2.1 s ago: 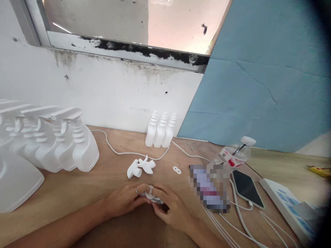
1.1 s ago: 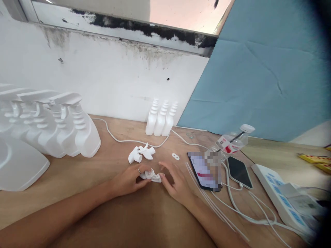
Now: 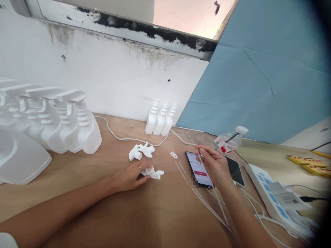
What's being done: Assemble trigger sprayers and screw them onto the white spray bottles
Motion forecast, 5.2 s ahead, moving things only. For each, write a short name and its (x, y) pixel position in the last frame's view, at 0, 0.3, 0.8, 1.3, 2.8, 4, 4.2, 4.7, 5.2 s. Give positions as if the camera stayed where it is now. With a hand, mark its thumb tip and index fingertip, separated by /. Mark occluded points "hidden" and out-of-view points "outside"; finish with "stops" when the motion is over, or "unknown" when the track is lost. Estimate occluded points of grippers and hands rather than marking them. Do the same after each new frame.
white trigger sprayer head: (154, 174) (154, 175) (151, 176) (150, 175) (226, 123) (216, 123) (201, 122) (178, 128) (176, 130)
white spray bottle: (152, 118) (152, 118) (152, 118) (152, 118) (139, 111) (165, 140) (163, 153) (164, 162) (163, 164)
thin translucent dip tube: (213, 187) (234, 171) (175, 167) (171, 161) (193, 119) hidden hidden hidden hidden
left hand: (148, 177)/(150, 171) (149, 179)/(153, 165) (151, 181)/(156, 171) (152, 181)/(156, 172) (140, 122)/(137, 111) (148, 148)/(159, 135) (153, 163)/(164, 147) (166, 160)/(172, 141) (162, 130)/(172, 121)
right hand: (200, 149)/(196, 147) (200, 149)/(195, 145) (155, 168)/(155, 171) (152, 169)/(153, 174) (222, 131)/(224, 123) (216, 134)/(212, 125) (206, 129)/(195, 129) (183, 133)/(173, 133) (185, 138)/(169, 137)

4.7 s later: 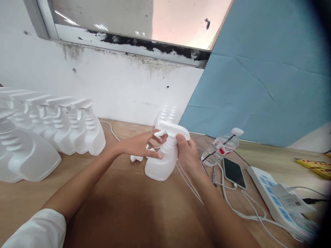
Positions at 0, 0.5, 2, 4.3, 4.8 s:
white trigger sprayer head: (173, 130) (171, 131) (171, 133) (141, 133) (116, 136)
white spray bottle: (161, 161) (160, 162) (160, 164) (137, 170) (120, 172)
left hand: (162, 159)/(168, 141) (158, 131)/(167, 124) (163, 133)/(168, 126) unknown
right hand: (177, 134)/(170, 134) (179, 138)/(166, 138) (172, 143)/(167, 138) (133, 161)/(143, 148) (119, 195)/(124, 163)

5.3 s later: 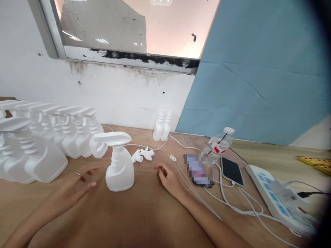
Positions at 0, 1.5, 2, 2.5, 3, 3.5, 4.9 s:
white trigger sprayer head: (113, 139) (31, 126) (36, 124) stops
white spray bottle: (120, 172) (58, 159) (61, 157) stops
white trigger sprayer head: (137, 157) (137, 157) (139, 156) (142, 167) (146, 173) (144, 176) (144, 181)
small white ring gasket: (174, 159) (174, 159) (164, 165) (154, 172) (159, 170) hidden hidden
left hand: (94, 184)/(97, 171) (68, 165)/(47, 157) (137, 169)/(142, 155) (146, 171)/(146, 165) (146, 179)/(154, 167) (148, 181)/(154, 166) (145, 186)/(149, 183)
right hand: (160, 171)/(156, 170) (161, 171)/(158, 171) (162, 169)/(164, 159) (157, 173)/(152, 172) (158, 170)/(158, 171) (154, 178)/(146, 175) (152, 183)/(145, 179)

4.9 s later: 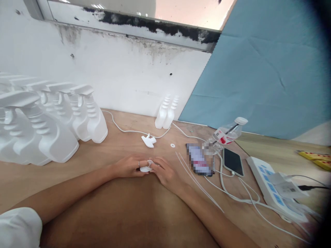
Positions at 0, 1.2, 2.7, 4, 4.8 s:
white trigger sprayer head: (146, 167) (151, 164) (153, 168) (151, 170) (159, 162)
thin translucent dip tube: (193, 179) hidden (181, 150) (163, 147) (165, 140)
left hand: (146, 172)/(150, 169) (145, 170)/(151, 162) (147, 173)/(155, 164) (150, 176)/(153, 165) (163, 128)/(160, 122)
right hand: (154, 169)/(147, 166) (175, 158)/(171, 153) (159, 162)/(156, 165) (153, 164)/(153, 168) (157, 166)/(161, 157)

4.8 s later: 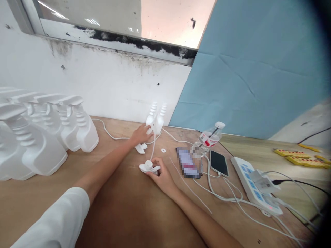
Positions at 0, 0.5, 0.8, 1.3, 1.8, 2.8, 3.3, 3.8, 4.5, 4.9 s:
white trigger sprayer head: (149, 167) (150, 165) (166, 152) (189, 130) (186, 133) (185, 120) (172, 123) (156, 131) (157, 132) (158, 134)
white spray bottle: (151, 120) (150, 120) (136, 118) (124, 116) (121, 115) (149, 143) (153, 157) (142, 160) (141, 168) (142, 170)
thin translucent dip tube: (154, 146) (146, 140) (145, 133) (167, 122) (163, 127) hidden hidden hidden hidden hidden
left hand: (153, 134)/(150, 129) (148, 126)/(144, 121) (131, 126)/(131, 117) (117, 123)/(122, 114) (113, 122)/(117, 113) (140, 144)/(151, 136) (150, 160)/(157, 145) (152, 133)/(152, 133) (152, 133)/(149, 137) (154, 135)/(152, 139)
right hand: (147, 172)/(151, 162) (148, 169)/(154, 158) (164, 155)/(164, 148) (190, 133)/(185, 129) (187, 136)/(182, 132) (183, 129)/(201, 108) (168, 135)/(177, 116) (154, 143)/(155, 130) (156, 145)/(149, 142) (156, 146)/(150, 151)

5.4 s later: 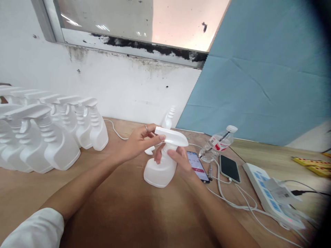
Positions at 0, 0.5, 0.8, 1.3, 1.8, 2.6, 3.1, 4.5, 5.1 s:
white trigger sprayer head: (172, 137) (172, 138) (171, 138) (171, 142) (171, 139) (149, 136) (98, 121) (60, 115) (60, 115)
white spray bottle: (160, 169) (160, 170) (160, 170) (164, 171) (160, 171) (143, 168) (105, 154) (78, 150) (78, 150)
small white ring gasket: (171, 152) (171, 152) (171, 152) (171, 152) (171, 152) (171, 152) (171, 152) hidden (161, 157)
left hand: (168, 137)/(164, 141) (168, 138)/(165, 142) (167, 138)/(164, 142) (164, 221)/(161, 207) outside (164, 221)/(169, 208) (134, 172)/(136, 165) (115, 159)/(116, 154) (138, 156)/(141, 147)
right hand: (169, 150)/(161, 153) (169, 149)/(160, 150) (172, 150)/(161, 148) (165, 153)/(159, 158) (162, 155)/(158, 153) (141, 154)/(144, 145) (99, 141)/(104, 131) (167, 156)/(168, 152) (162, 158)/(158, 154)

